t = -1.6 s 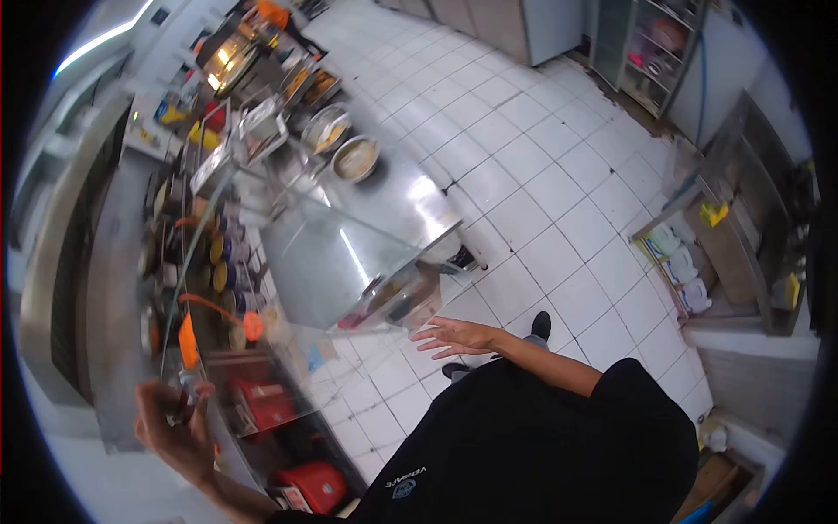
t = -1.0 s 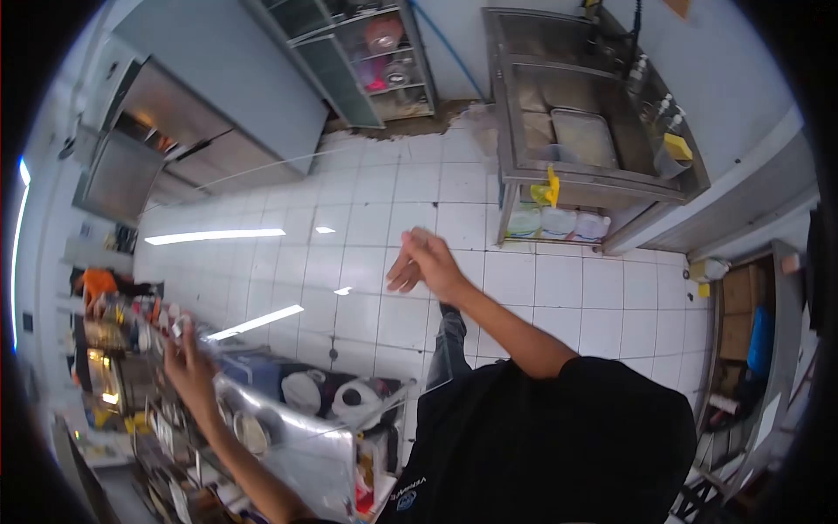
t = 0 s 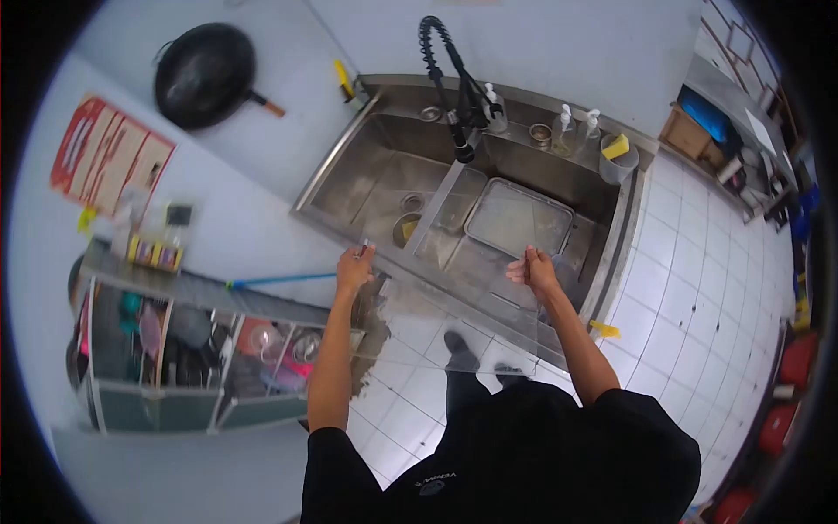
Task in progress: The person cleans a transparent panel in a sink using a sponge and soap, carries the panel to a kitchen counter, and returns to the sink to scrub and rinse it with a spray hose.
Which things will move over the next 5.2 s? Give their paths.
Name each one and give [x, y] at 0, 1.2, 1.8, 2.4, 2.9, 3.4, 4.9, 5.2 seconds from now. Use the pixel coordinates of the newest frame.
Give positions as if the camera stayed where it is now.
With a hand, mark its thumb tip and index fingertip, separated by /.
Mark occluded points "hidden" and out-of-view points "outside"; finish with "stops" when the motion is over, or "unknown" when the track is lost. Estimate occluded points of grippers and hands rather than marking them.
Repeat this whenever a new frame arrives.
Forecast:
transparent glass panel with red handle: [452, 262] [447, 207] [446, 217] [441, 214] [444, 213] [433, 191] [433, 191] [439, 212]
yellow sponge: [615, 147] [615, 147] [616, 157] [623, 166] [639, 144] [524, 212] [451, 176] [448, 179]
left hand: [375, 245]/[365, 254] [399, 178]/[395, 185] [396, 179]/[393, 186] [398, 183]/[389, 184] [396, 186]/[380, 178] [471, 127]/[462, 115] [428, 145]/[411, 123] [389, 193]/[377, 195]
right hand: [529, 242]/[521, 253] [504, 200]/[497, 211] [616, 162]/[622, 161] [616, 166]/[621, 167] [642, 135]/[645, 139] [535, 208]/[533, 219] [460, 166]/[454, 164] [449, 173]/[458, 172]

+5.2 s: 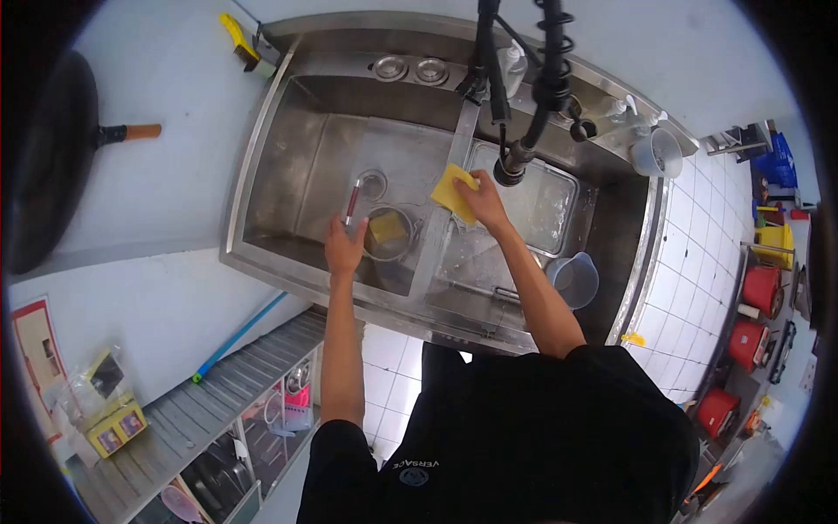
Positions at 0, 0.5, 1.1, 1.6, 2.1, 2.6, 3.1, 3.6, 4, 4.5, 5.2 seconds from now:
yellow sponge: [454, 191] [408, 175] [432, 137] [442, 182] [431, 261] [409, 243] [398, 294] [473, 296] [519, 200] [518, 214] [519, 253]
right hand: [458, 184]/[464, 174] [395, 192]/[388, 175] [413, 146]/[412, 125] [434, 191]/[433, 168] [433, 264]/[428, 242] [397, 259]/[393, 237] [395, 311]/[381, 299] [466, 296]/[469, 274] [537, 177]/[521, 202] [535, 194]/[521, 217] [511, 260]/[517, 253]

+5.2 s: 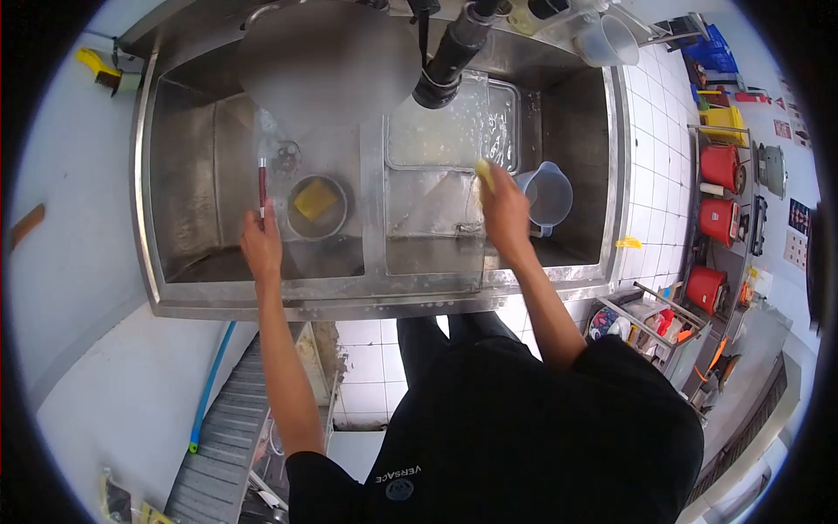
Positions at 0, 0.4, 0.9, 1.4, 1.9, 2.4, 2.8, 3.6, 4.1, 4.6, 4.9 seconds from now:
transparent glass panel with red handle: [373, 177] [375, 176] [374, 172] [369, 169] [363, 169] [356, 173] [366, 178] [430, 187] [567, 179] [597, 164] [601, 146]
yellow sponge: [486, 181] [479, 152] [470, 89] [398, 112] [318, 149] [309, 188] [468, 159] [550, 178] [673, 191] [702, 194] [702, 184]
left hand: [270, 203]/[264, 221] [266, 201]/[262, 220] [269, 202]/[263, 220] [270, 203]/[262, 221] [269, 201]/[263, 219] [271, 202]/[263, 221] [271, 202]/[263, 221] [306, 199]/[299, 223] [441, 173]/[423, 202] [481, 145]/[470, 169] [484, 134]/[490, 165]
right hand: [477, 192]/[481, 181] [492, 119]/[472, 133] [470, 52]/[448, 74] [441, 65]/[437, 58] [307, 161]/[287, 142] [305, 202]/[288, 179] [461, 170]/[466, 145] [550, 158]/[538, 157] [684, 174]/[665, 163] [709, 181]/[697, 172] [705, 175]/[697, 169]

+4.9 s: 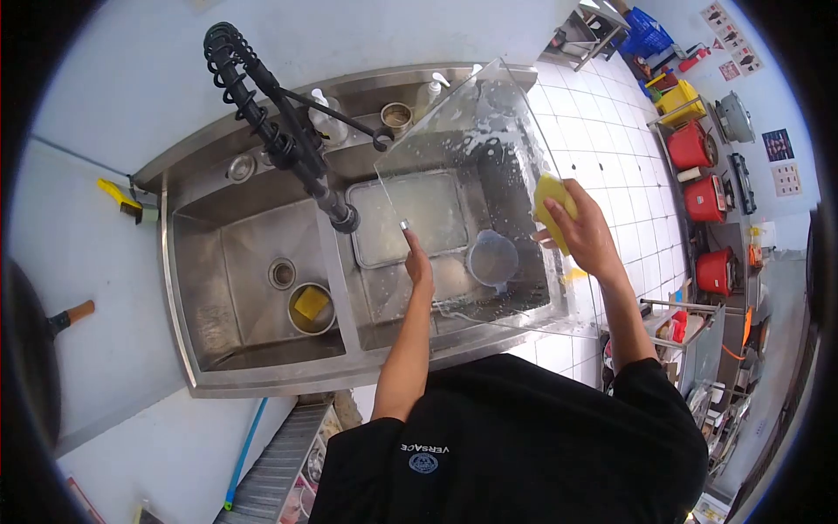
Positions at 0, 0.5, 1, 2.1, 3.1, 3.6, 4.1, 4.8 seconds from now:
transparent glass panel with red handle: [484, 212] [488, 217] [522, 234] [455, 329] [393, 364] [357, 364] [325, 344] [321, 283]
yellow sponge: [554, 210] [575, 227] [618, 257] [528, 239] [470, 261] [444, 268] [421, 257] [426, 241]
left hand: [408, 231]/[427, 250] [409, 228]/[430, 239] [415, 237]/[428, 254] [368, 342]/[336, 331] [327, 398]/[275, 363] [298, 424]/[246, 356] [235, 452]/[182, 366] [256, 292]/[251, 286]
right hand: [549, 202]/[549, 198] [571, 226]/[570, 218] [614, 251]/[612, 246] [551, 225]/[538, 234] [470, 270]/[458, 270] [433, 275]/[438, 287] [408, 265]/[409, 273] [410, 243]/[415, 253]

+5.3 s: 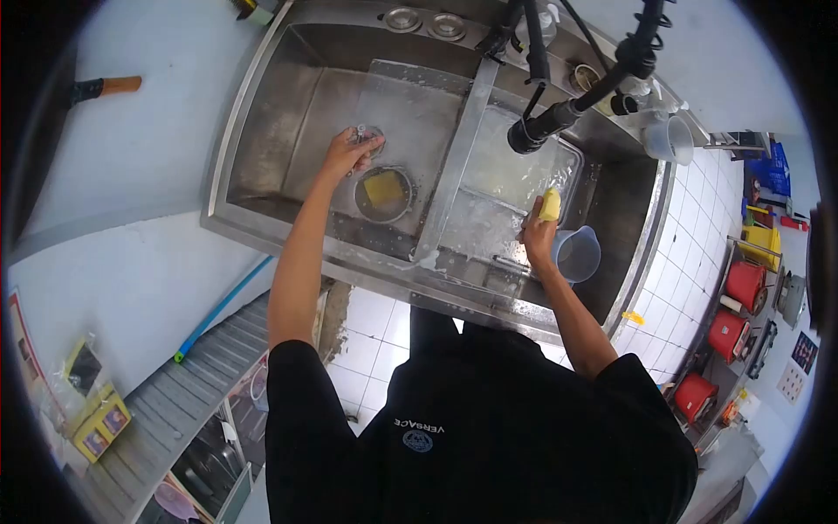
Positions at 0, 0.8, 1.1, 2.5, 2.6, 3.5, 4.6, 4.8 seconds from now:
transparent glass panel with red handle: [443, 181] [436, 187] [435, 181] [429, 181] stops
yellow sponge: [550, 206] [511, 195] [459, 183] hidden hidden [356, 75] [403, 84] [478, 112]
left hand: [381, 142]/[368, 138] [378, 150]/[366, 143] [379, 149]/[367, 146] [355, 152]/[347, 163] stops
right hand: [537, 196]/[531, 214] [511, 198]/[512, 175] [441, 178]/[454, 191] [390, 142]/[380, 116] [395, 116]/[385, 93] [347, 82]/[366, 73] [402, 90]/[402, 71] [477, 117]/[475, 96]

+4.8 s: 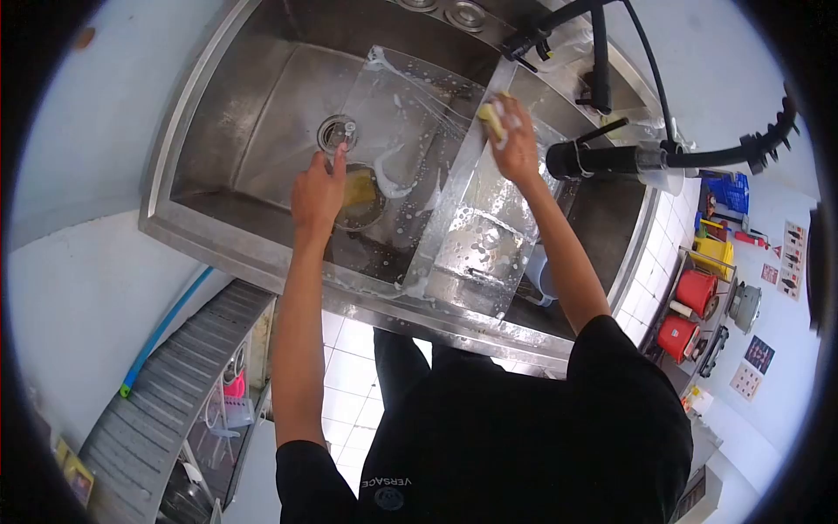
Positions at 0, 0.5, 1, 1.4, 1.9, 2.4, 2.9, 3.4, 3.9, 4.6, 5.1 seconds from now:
transparent glass panel with red handle: [429, 186] [437, 192] [443, 198] [440, 204] [435, 204] [438, 206] [438, 205] [440, 206] [441, 203] [442, 203] [450, 194]
yellow sponge: [494, 118] [533, 111] [568, 166] [526, 278] [428, 195] [418, 265] [399, 218] [374, 203] [398, 268] [539, 230] [701, 183]
left hand: [345, 149]/[328, 167] [347, 149]/[328, 170] [349, 148]/[328, 164] [350, 147]/[328, 164] [352, 155]/[322, 163] [336, 171]/[316, 184] [334, 168]/[320, 182] [337, 172]/[321, 185] [343, 176]/[319, 192] [338, 178]/[314, 194] [340, 172]/[323, 183]
right hand: [491, 124]/[495, 100] [514, 104]/[529, 114] [563, 150]/[553, 157] [524, 259]/[525, 267] [421, 191]/[431, 179] [410, 256]/[407, 227] [376, 229]/[374, 209] [348, 231]/[346, 200] [375, 290]/[364, 259] [541, 220]/[544, 219] [670, 186]/[658, 177]

